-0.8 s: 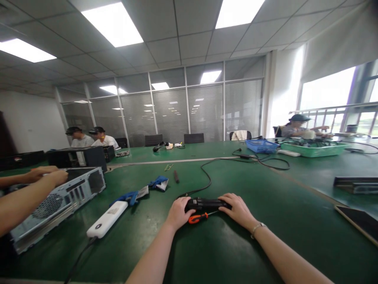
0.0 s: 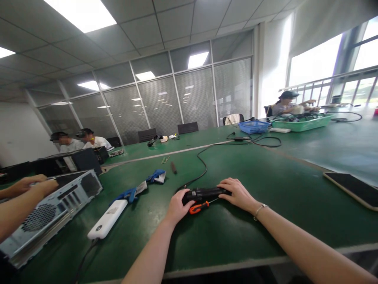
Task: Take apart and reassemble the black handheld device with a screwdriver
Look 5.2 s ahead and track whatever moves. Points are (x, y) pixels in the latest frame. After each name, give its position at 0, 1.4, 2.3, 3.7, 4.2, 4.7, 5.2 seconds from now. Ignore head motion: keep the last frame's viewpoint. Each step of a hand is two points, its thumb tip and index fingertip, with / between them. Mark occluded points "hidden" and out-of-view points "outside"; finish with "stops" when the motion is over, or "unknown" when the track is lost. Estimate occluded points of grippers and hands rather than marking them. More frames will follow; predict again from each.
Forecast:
orange and black screwdriver: (203, 206) (203, 206) (203, 206) (203, 177) (191, 177) (196, 176) (196, 178)
black corded handheld device: (204, 196) (206, 194) (206, 195) (210, 193) (213, 193) stops
left hand: (192, 202)/(191, 191) (188, 204)/(189, 189) (192, 202)/(192, 190) (195, 205)/(192, 193) (200, 200)/(194, 194) (197, 194)/(199, 193) (198, 196)/(199, 193)
right hand: (219, 196)/(216, 188) (218, 193)/(213, 185) (220, 194)/(215, 187) (203, 179)/(201, 165) (192, 180)/(187, 165) (193, 181)/(193, 166) (194, 181)/(191, 168)

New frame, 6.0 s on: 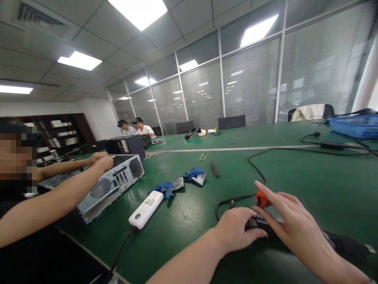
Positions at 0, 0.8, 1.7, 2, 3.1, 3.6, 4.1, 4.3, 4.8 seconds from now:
orange and black screwdriver: (260, 201) (267, 252) (291, 279) (291, 279) (290, 280) (288, 279) (289, 278) (289, 276) (287, 274)
black corded handheld device: (298, 236) (292, 229) (283, 226) (277, 224) hidden hidden outside stops
black plastic casing cover: (265, 224) (279, 223) (271, 222) (269, 219) hidden hidden outside outside outside
left hand: (272, 240)/(261, 221) (260, 242)/(255, 216) (249, 239)/(247, 215) (248, 233)/(245, 208) outside/(293, 281) outside/(291, 281) outside/(292, 279) stops
right hand: (260, 207)/(256, 182) (272, 254)/(249, 233) (296, 238)/(282, 219) (295, 234)/(283, 219) unknown

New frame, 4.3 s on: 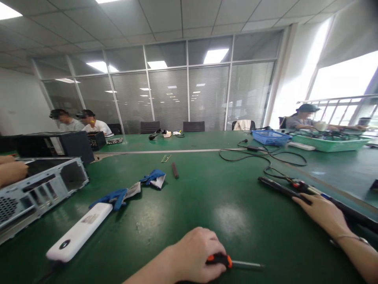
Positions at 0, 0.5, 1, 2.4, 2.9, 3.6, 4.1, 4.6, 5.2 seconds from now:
black corded handheld device: (334, 205) (334, 205) (334, 205) (334, 205) (294, 195) (263, 188) (226, 203) (226, 210) (225, 208)
black plastic casing cover: (283, 190) (277, 190) (281, 190) (218, 222) (217, 224) (219, 224) (220, 221) (218, 226) (222, 228)
left hand: (225, 276)/(225, 261) (223, 276)/(225, 262) (223, 275)/(224, 262) (197, 235)/(199, 217) (198, 239)/(197, 219) (199, 238)/(199, 218) (202, 236)/(202, 217) (203, 249)/(201, 223) (201, 242)/(202, 221)
right hand: (294, 195)/(299, 194) (288, 197)/(286, 189) (293, 196)/(290, 190) (240, 205)/(234, 198) unknown

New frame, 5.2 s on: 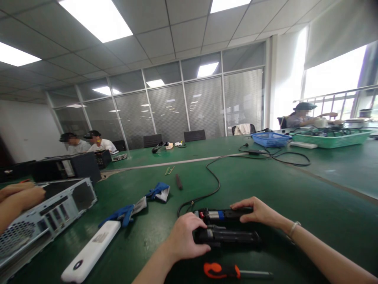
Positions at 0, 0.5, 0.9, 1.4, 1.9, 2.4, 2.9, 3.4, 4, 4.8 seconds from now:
black corded handheld device: (226, 215) (221, 220) (221, 220) (216, 220) (213, 220) (213, 218) (215, 216) (214, 218) (215, 218) (219, 221)
black plastic casing cover: (227, 237) (228, 240) (221, 218) (216, 214) stops
left hand: (209, 253)/(208, 231) (210, 255)/(208, 233) (202, 227)/(203, 213) (201, 228)/(200, 211) (201, 226)/(200, 211) (201, 224)/(201, 208) (200, 221)/(201, 207) (201, 222)/(200, 207) (201, 225)/(201, 210) (201, 229)/(200, 214)
right hand: (240, 220)/(231, 209) (240, 230)/(238, 225) (242, 224)/(229, 212) (236, 219)/(225, 210) (236, 219)/(225, 210) (236, 218)/(224, 209) (236, 217)/(224, 208) (236, 217)/(225, 208) (232, 220)/(223, 210) (219, 243)/(213, 229)

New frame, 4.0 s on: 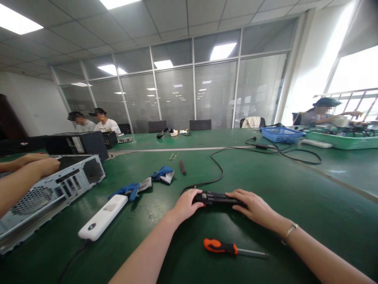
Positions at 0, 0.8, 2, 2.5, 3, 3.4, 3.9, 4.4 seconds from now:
orange and black screwdriver: (228, 248) (228, 248) (219, 201) (213, 200) (214, 199) stops
black corded handheld device: (220, 201) (224, 204) (230, 208) (231, 206) (235, 204) stops
black plastic casing cover: (217, 197) (217, 198) (209, 203) (205, 203) (206, 200) stops
left hand: (203, 206)/(203, 193) (202, 210)/(203, 197) (207, 214)/(211, 199) (207, 214)/(210, 203) (206, 214)/(215, 207) stops
right hand: (234, 205)/(226, 196) (221, 223)/(216, 210) (220, 206)/(218, 190) (218, 208)/(211, 193) (218, 206)/(213, 191) (216, 205)/(214, 190) (221, 203)/(215, 187) (218, 205)/(214, 190)

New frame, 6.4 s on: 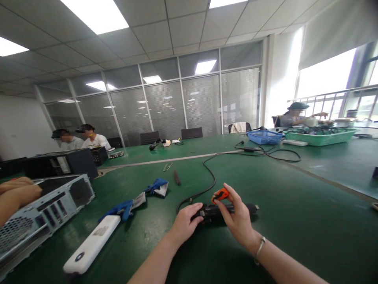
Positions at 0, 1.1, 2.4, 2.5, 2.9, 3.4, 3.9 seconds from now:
orange and black screwdriver: (220, 196) (204, 191) (204, 192) (205, 194) (203, 197) (186, 199) (182, 197)
black plastic casing cover: (215, 209) (204, 208) (204, 211) (205, 212) (204, 214) (218, 206) (215, 206)
left hand: (201, 220)/(204, 205) (201, 215)/(206, 205) (200, 223)/(199, 207) (200, 228)/(199, 207) (201, 231)/(200, 210) (195, 220)/(196, 219) (192, 216)/(194, 220)
right hand: (220, 202)/(223, 185) (205, 196)/(199, 180) (204, 198)/(201, 181) (206, 198)/(201, 182) (203, 204)/(205, 185) (188, 205)/(182, 190) (188, 204)/(178, 189)

